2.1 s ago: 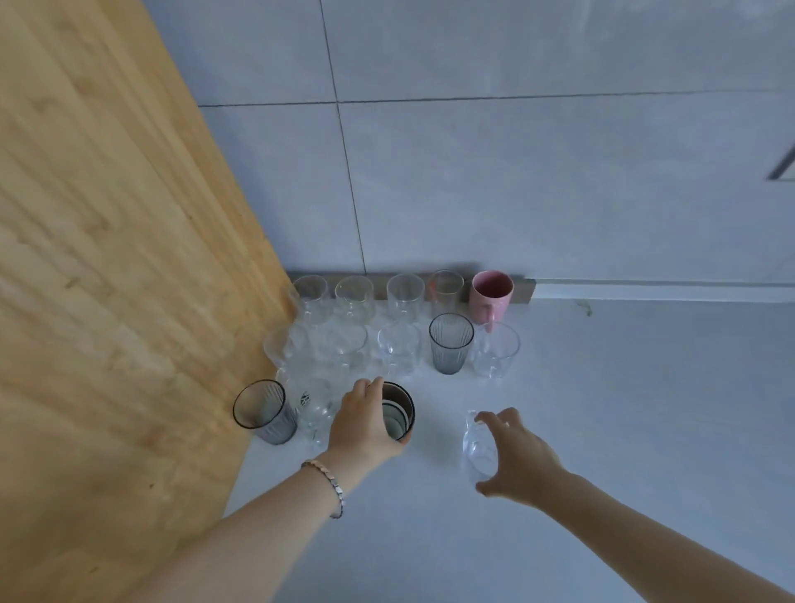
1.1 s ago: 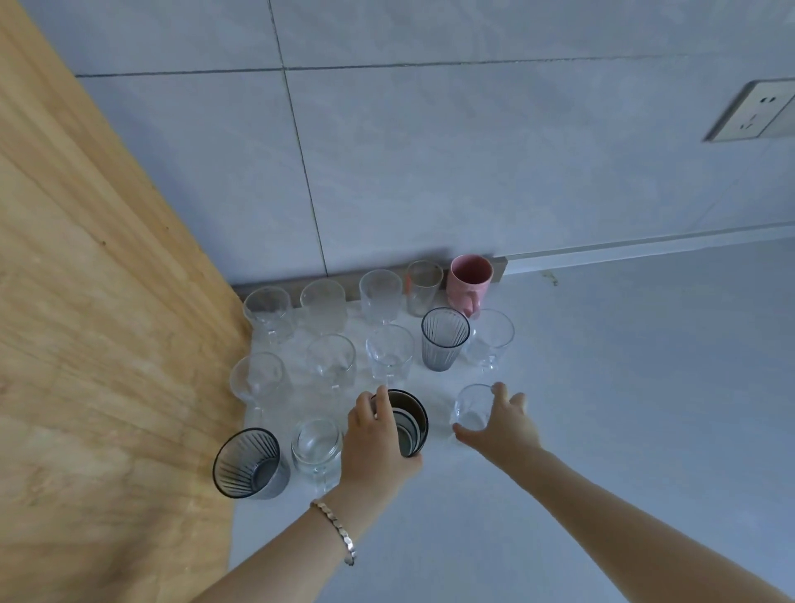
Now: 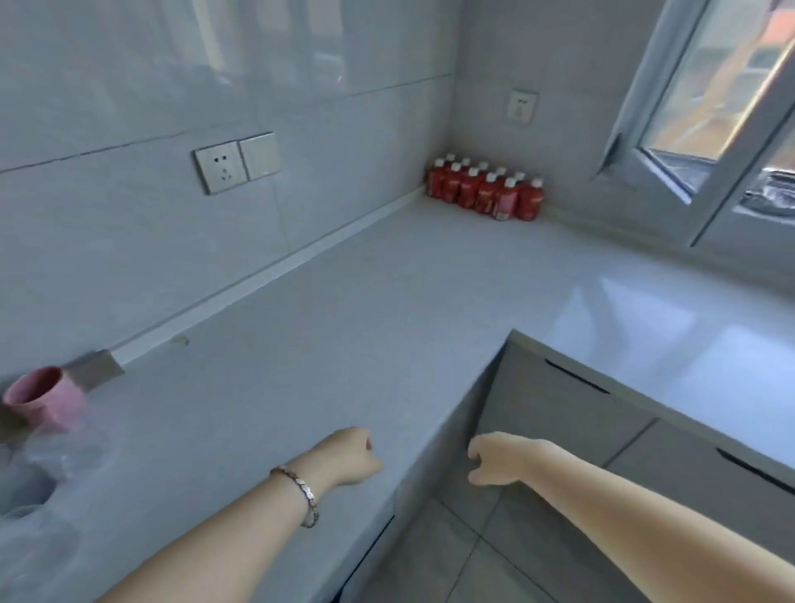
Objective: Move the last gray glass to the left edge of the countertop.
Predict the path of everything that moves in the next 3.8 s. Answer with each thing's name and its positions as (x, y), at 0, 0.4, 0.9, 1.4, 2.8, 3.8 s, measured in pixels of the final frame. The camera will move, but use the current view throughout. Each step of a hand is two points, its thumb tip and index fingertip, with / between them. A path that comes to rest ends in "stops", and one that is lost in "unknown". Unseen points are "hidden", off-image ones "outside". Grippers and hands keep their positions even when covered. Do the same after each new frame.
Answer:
gray tinted glass: hidden outside outside outside (500, 415) (109, 476)
left hand: (379, 459)/(373, 455) (635, 394)/(618, 390) (770, 340)/(751, 340) outside/(784, 339) (439, 553)/(453, 555) outside
right hand: (471, 467)/(474, 449) (773, 455)/(788, 468) outside outside (536, 437)/(475, 373) (88, 509)/(87, 434)

